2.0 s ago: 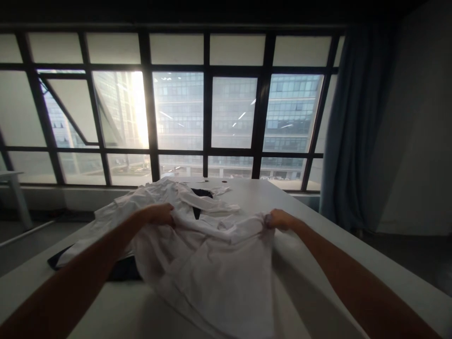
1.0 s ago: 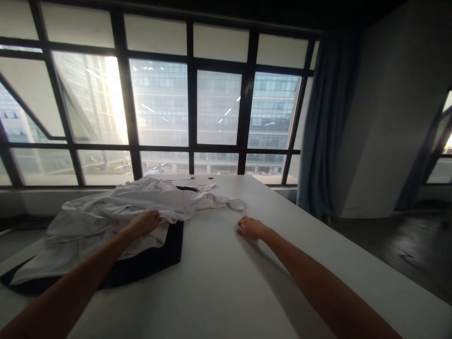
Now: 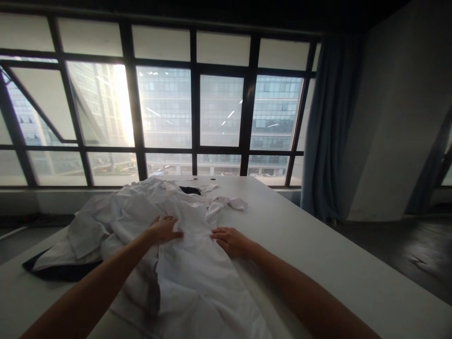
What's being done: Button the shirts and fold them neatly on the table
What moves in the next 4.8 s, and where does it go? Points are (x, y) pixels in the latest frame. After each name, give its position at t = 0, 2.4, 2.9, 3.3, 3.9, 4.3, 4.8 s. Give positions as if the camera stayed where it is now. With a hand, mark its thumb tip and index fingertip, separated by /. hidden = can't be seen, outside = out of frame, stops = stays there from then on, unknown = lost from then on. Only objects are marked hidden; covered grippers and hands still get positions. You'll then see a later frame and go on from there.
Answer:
white long-sleeved button shirt: (187, 264) (206, 255) (207, 258) (206, 255) (205, 240) (208, 220) (215, 229)
left hand: (182, 234)/(179, 221) (173, 213)/(169, 212) (172, 212)/(170, 214) (173, 215)/(173, 212) (177, 205)/(176, 205) (188, 178)/(186, 172) (205, 250)/(207, 239)
right hand: (216, 240)/(209, 239) (268, 222)/(259, 215) (288, 216)/(291, 214) unknown

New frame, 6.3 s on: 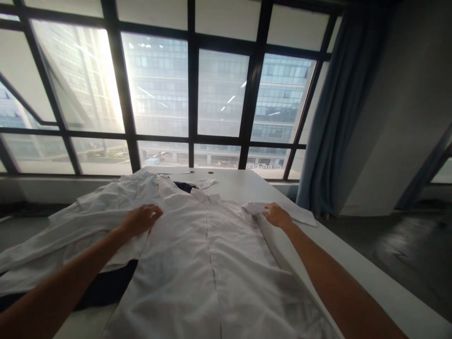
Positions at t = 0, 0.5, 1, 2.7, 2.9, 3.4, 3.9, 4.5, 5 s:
white long-sleeved button shirt: (210, 259) (209, 245) (208, 246) (210, 251) (208, 246) (207, 238) (206, 234) (209, 242) (209, 242)
left hand: (160, 214)/(160, 216) (129, 209)/(125, 213) unknown
right hand: (264, 212)/(265, 209) (283, 213)/(283, 213) (298, 204)/(300, 201) (245, 216)/(245, 211) (230, 202)/(230, 202) (216, 196)/(215, 191) (214, 187)/(215, 181) (203, 205)/(206, 205) (207, 207)/(205, 207)

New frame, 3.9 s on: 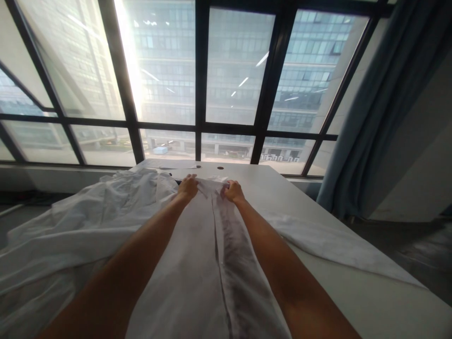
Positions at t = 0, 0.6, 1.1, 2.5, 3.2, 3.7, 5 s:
white long-sleeved button shirt: (215, 259) (218, 271) (218, 270) (223, 287) (224, 293) (224, 297) (222, 285)
left hand: (197, 184)/(197, 178) (207, 218)/(206, 220) (212, 214)/(209, 215) (216, 233)/(214, 242) (218, 230)/(216, 239) (220, 233)/(215, 241) (214, 241)/(214, 226)
right hand: (226, 191)/(227, 183) (211, 217)/(215, 215) (216, 220)/(214, 218) (222, 233)/(219, 235) (222, 235)/(220, 235) (221, 235)/(220, 236) (244, 230)/(254, 217)

